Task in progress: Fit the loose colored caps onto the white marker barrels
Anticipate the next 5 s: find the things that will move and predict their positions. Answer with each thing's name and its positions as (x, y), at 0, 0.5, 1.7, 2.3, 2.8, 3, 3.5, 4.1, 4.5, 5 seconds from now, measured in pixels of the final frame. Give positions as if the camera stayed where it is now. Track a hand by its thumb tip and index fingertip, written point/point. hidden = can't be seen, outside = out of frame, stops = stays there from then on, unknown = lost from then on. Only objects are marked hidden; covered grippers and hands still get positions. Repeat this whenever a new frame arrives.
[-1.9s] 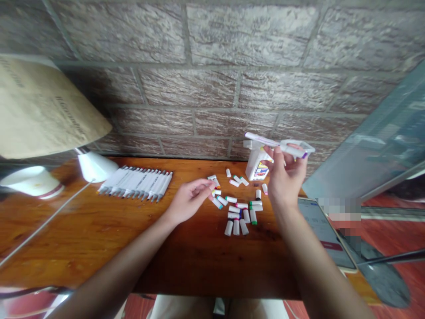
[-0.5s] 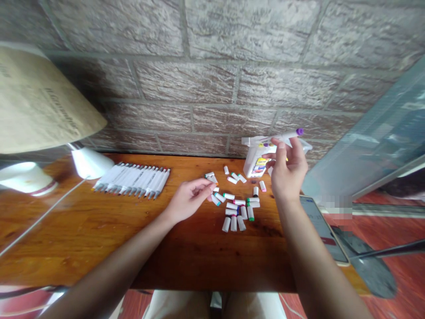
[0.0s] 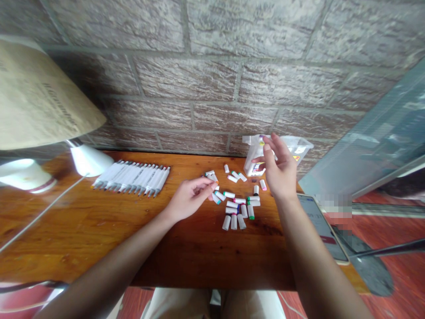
white marker with purple caps: (261, 149) (254, 155) stops
empty clear plastic marker case: (296, 153) (296, 153) (296, 153) (296, 153) (296, 153) (296, 153) (298, 157) (288, 156) stops
uncapped white marker barrel: (162, 182) (162, 182) (162, 182) hidden hidden hidden hidden hidden hidden (169, 174)
left hand: (218, 188)/(217, 192) (215, 186)/(215, 191) (191, 171)/(191, 173) (189, 178)/(183, 172) (189, 178)/(182, 172) (189, 178)/(181, 172) (187, 177)/(181, 171) (187, 177)/(180, 170) (182, 176)/(177, 169) (165, 178)/(163, 172)
right hand: (264, 146)/(267, 135) (224, 172)/(222, 176) (219, 182)/(217, 186) (241, 180)/(247, 176) (250, 180)/(256, 178) (247, 175)/(251, 177) (287, 161)/(313, 153) (271, 168)/(295, 158) (281, 163)/(317, 153) (229, 174)/(221, 171)

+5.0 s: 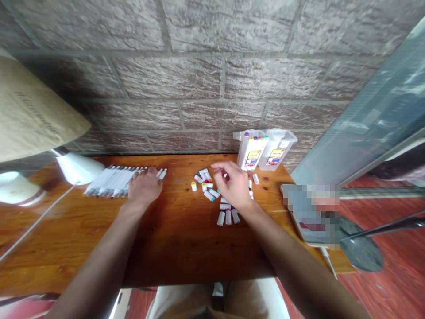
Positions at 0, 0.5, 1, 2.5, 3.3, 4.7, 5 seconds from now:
uncapped white marker barrel: (161, 175) (167, 180) (186, 175) (206, 191) (207, 189) (196, 176) (191, 175)
left hand: (158, 179)/(156, 174) (165, 182)/(162, 182) (186, 172)/(186, 173) (206, 189)/(209, 183) (209, 192)/(212, 186) (199, 175)/(199, 176) (194, 171)/(193, 173)
right hand: (220, 171)/(212, 169) (225, 169)/(218, 165) (212, 174)/(208, 172) (202, 183)/(201, 184) (203, 182)/(200, 184) (224, 166)/(224, 168) (241, 191)/(240, 192)

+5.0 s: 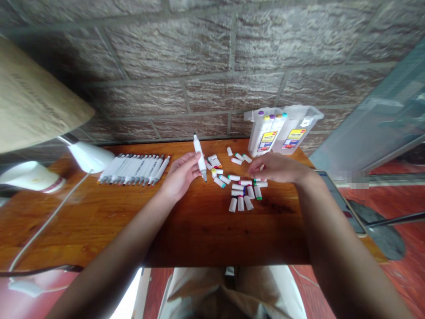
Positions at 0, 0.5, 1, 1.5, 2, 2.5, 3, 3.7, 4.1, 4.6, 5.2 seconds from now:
uncapped white marker barrel: (200, 158) (199, 158) (194, 156) (200, 160) (198, 161) (207, 171) (203, 163) (198, 159) (187, 155) stops
white cap with green end: (247, 159) (247, 159) (247, 159) (246, 159) (245, 159) (245, 159) (243, 161) (232, 160) (205, 191) (200, 201) (200, 201)
white cap with yellow end: (206, 192) (206, 192) (206, 192) (206, 192) (206, 192) (206, 192) (206, 192) (206, 192) (206, 192) (206, 192) (217, 180)
left hand: (203, 155)/(201, 157) (201, 154)/(200, 156) (199, 153)/(195, 157) (204, 156)/(200, 160) (203, 158)/(200, 162) (211, 169)/(210, 170) (207, 160)/(205, 163) (200, 155)/(199, 158) (190, 149)/(188, 153) stops
right hand: (254, 176)/(252, 178) (264, 186)/(260, 187) (216, 177)/(207, 173) (226, 168)/(221, 169) (236, 160)/(235, 158) (240, 159)/(238, 156) (240, 164)/(238, 163) (231, 165)/(228, 162) (205, 196)/(202, 191) (207, 196)/(198, 189) (219, 176)/(217, 175)

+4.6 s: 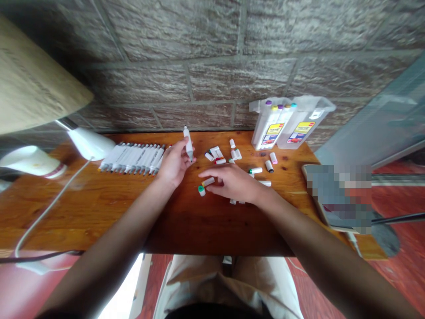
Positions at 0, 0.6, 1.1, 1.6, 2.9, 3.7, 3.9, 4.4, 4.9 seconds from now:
white cap with green end: (256, 170) (256, 170) (256, 170) (254, 170) (208, 190) stops
white cap with green end: (265, 183) (265, 183) (265, 183) (265, 183) (265, 183) (256, 173) (254, 170) (255, 165) (254, 158)
white cap with green end: (260, 192) (260, 192) (260, 192) (260, 192) (260, 192) (261, 186) (258, 182) stops
white cap with yellow end: (209, 182) (219, 170) stops
right hand: (208, 187)/(198, 179) (221, 166)/(218, 166) (244, 156)/(243, 159) (255, 172)/(251, 171) (250, 182)/(245, 177) (260, 181)/(259, 182) (255, 178)/(256, 179) (251, 169)/(251, 166) (251, 161)/(250, 159)

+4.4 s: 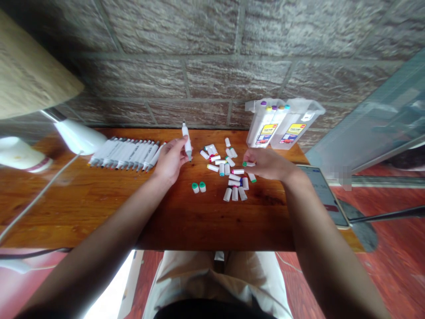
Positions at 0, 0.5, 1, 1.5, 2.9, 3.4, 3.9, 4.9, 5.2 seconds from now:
white cap with green end: (249, 164) (249, 157) (223, 161) (207, 178) (203, 180) stops
white cap with green end: (252, 177) (252, 177) hidden hidden (231, 164) (213, 181) (208, 184) stops
right hand: (245, 168)/(246, 165) (245, 160)/(244, 157) (220, 166)/(219, 161) (208, 181)/(202, 176) (236, 171)/(230, 164) (215, 185)/(210, 184) (215, 186)/(211, 185) (233, 160)/(230, 161) (227, 167)/(220, 163)

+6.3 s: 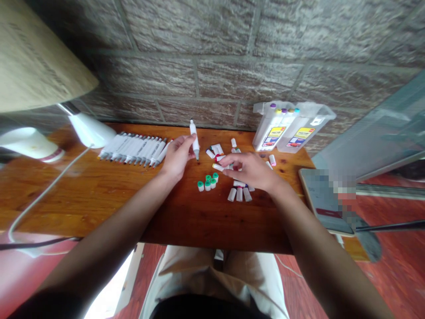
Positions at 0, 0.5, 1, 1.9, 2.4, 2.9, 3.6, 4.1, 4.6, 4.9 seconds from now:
white cap with green end: (239, 155) (238, 155) (241, 154) (222, 178) (219, 182) stops
white cap with dark teal end: (233, 154) (233, 154) (233, 154) (233, 154) (233, 154) (232, 153) (231, 151) (224, 158) (228, 162) (228, 177)
right hand: (225, 171)/(219, 167) (242, 158)/(237, 154) (240, 161)/(237, 156) (222, 183)/(217, 177) (224, 182)/(217, 170) (215, 155)/(209, 150) (235, 155)/(227, 149) (219, 163)/(216, 158) (224, 165)/(219, 161) (225, 184)/(222, 177)

